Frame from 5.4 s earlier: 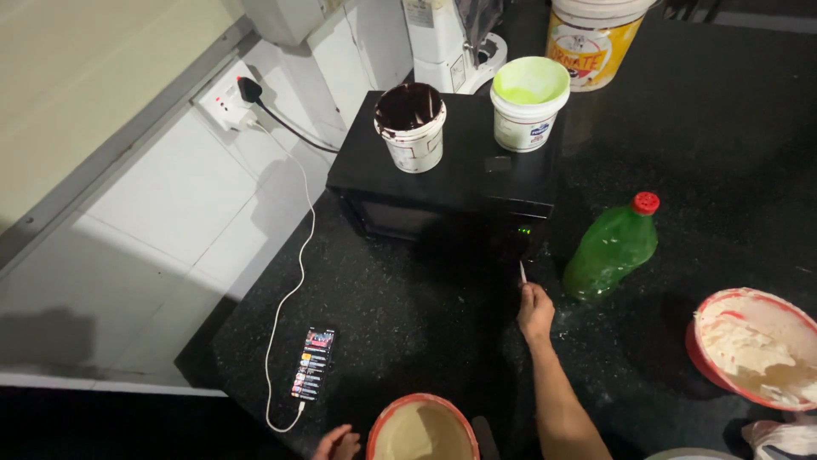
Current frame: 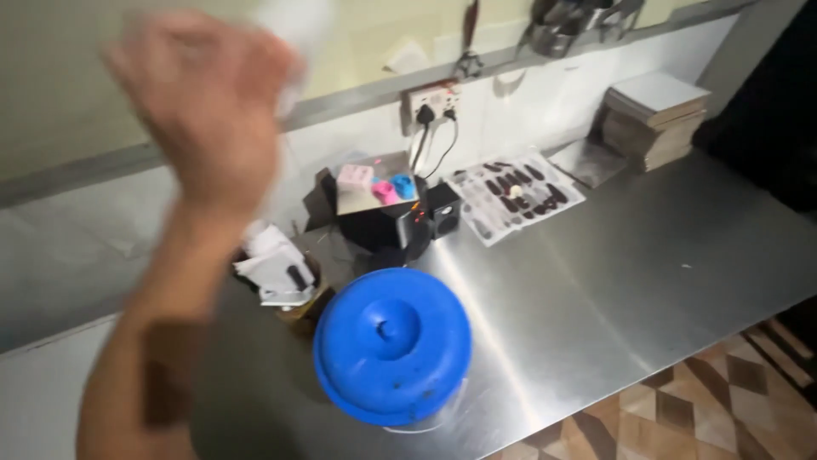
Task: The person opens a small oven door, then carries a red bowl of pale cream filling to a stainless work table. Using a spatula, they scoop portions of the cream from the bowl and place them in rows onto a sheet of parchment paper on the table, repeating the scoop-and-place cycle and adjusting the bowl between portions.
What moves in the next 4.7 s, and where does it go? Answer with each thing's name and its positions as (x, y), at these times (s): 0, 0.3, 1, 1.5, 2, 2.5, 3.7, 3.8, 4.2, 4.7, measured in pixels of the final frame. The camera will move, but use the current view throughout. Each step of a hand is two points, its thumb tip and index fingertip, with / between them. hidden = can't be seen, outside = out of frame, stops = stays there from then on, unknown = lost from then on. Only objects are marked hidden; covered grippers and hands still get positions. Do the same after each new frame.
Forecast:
white parchment sheet: (291, 38) (557, 179) (659, 289) (697, 293) (698, 267) (704, 274) (703, 265) stops
left hand: (290, 77)/(285, 79) (648, 371)/(636, 361) (755, 329)/(742, 295) (661, 240)/(659, 229) (714, 283)/(699, 265) (705, 301)/(676, 271) (703, 286)/(677, 261) (720, 280)/(696, 259) outside outside

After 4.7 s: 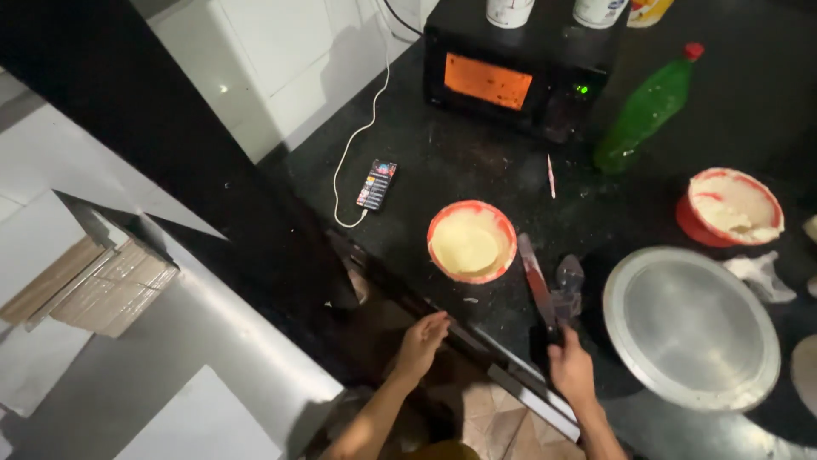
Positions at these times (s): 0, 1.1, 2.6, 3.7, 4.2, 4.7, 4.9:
red bowl of pale cream: (471, 241) (460, 270) outside outside outside outside outside
black-handled metal spatula: (543, 300) (502, 250) outside outside outside outside outside
left hand: (443, 327)/(445, 316) (436, 297)/(431, 290) outside outside outside outside outside
right hand: (551, 350)/(558, 324) (502, 249)/(504, 242) outside outside outside outside outside

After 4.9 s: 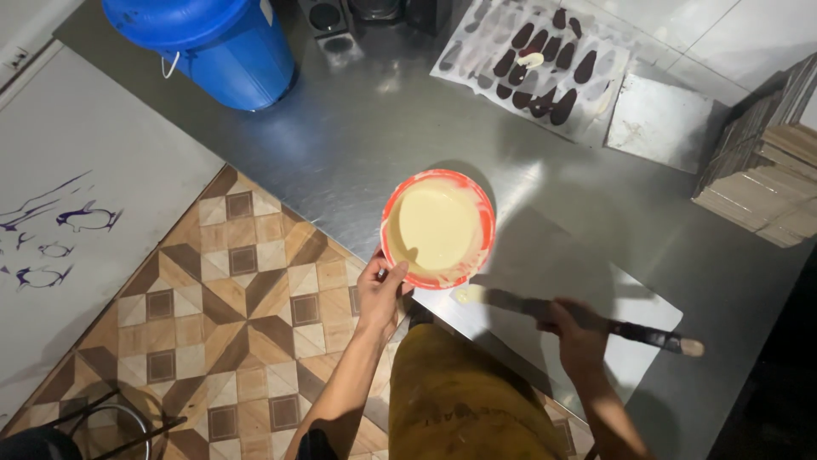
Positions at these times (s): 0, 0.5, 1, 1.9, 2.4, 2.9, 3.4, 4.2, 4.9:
red bowl of pale cream: (438, 229) (487, 261) (498, 240) (485, 238) (511, 266) (528, 255) (522, 254) (557, 290) (563, 275)
black-handled metal spatula: (583, 319) (582, 312) (597, 340) (587, 363) (615, 341) (632, 376) (605, 391) (646, 375) (612, 422)
left hand: (403, 263)/(397, 270) (444, 285)/(434, 291) (456, 264)/(448, 268) (445, 264)/(438, 267) (464, 284)/(453, 291) (481, 274)/(471, 277) (476, 273)/(466, 275) (502, 297)/(492, 299) (511, 283)/(500, 287)
right hand: (552, 308)/(551, 302) (545, 296)/(545, 289) (589, 331)/(587, 323) (545, 345)/(547, 338) (578, 318)/(577, 312) (605, 358)/(604, 349) (561, 366)/(563, 356) (607, 346)/(606, 338) (578, 394)/(576, 384)

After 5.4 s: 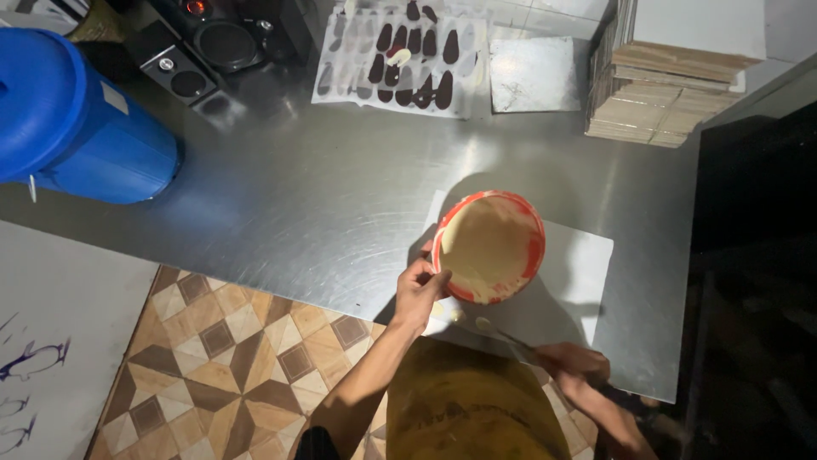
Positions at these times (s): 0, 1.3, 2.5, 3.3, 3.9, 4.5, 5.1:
red bowl of pale cream: (489, 247) (538, 263) (550, 284) (563, 268) (560, 270) (594, 276) (599, 278)
black-handled metal spatula: (568, 367) (638, 381) (634, 366) (647, 406) (660, 385) (669, 402) (659, 417)
left hand: (447, 273)/(438, 277) (491, 279)/(484, 282) (500, 294)/(497, 291) (515, 274)/(508, 278) (512, 278)/(504, 280) (546, 282)/(543, 268) (551, 282)/(547, 279)
right hand: (543, 357)/(541, 349) (594, 360)/(592, 353) (600, 339)/(601, 330) (600, 377)/(599, 368) (645, 369)/(643, 361) (661, 388)/(660, 380) (618, 389)/(621, 381)

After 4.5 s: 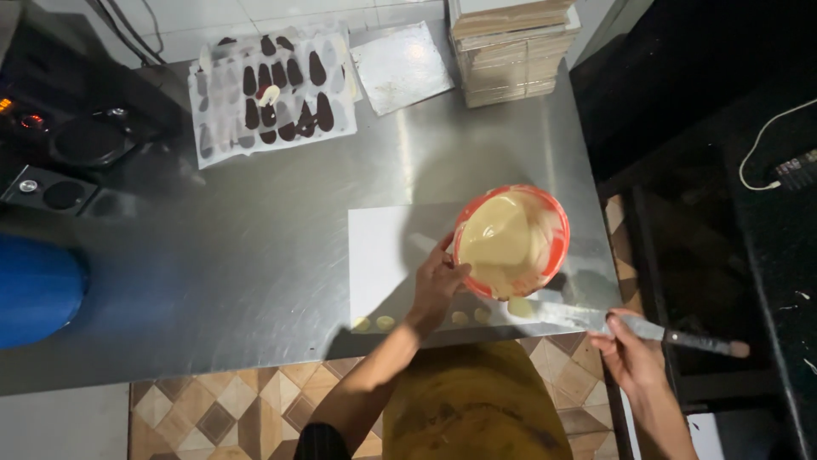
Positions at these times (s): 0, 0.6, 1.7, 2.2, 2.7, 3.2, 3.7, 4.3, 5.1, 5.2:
red bowl of pale cream: (511, 243) (514, 244) (552, 244) (547, 243) (496, 248) (310, 280) (262, 283) stops
black-handled metal spatula: (625, 327) (622, 345) (651, 357) (641, 358) (604, 321) (364, 243) (311, 235) stops
left hand: (467, 265)/(463, 252) (471, 264)/(469, 262) (507, 261)/(502, 243) (501, 259)/(494, 260) (451, 270)/(450, 260) (291, 328)/(289, 331) (300, 346)/(293, 342) (355, 333)/(340, 336) stops
right hand: (612, 318)/(610, 311) (577, 334)/(578, 324) (619, 340)/(619, 331) (598, 342)/(600, 332) (599, 305)/(599, 299) (364, 220)/(365, 221) (358, 287)/(360, 251) (365, 325)/(375, 271) (363, 305)/(371, 250) (362, 319)/(368, 261)

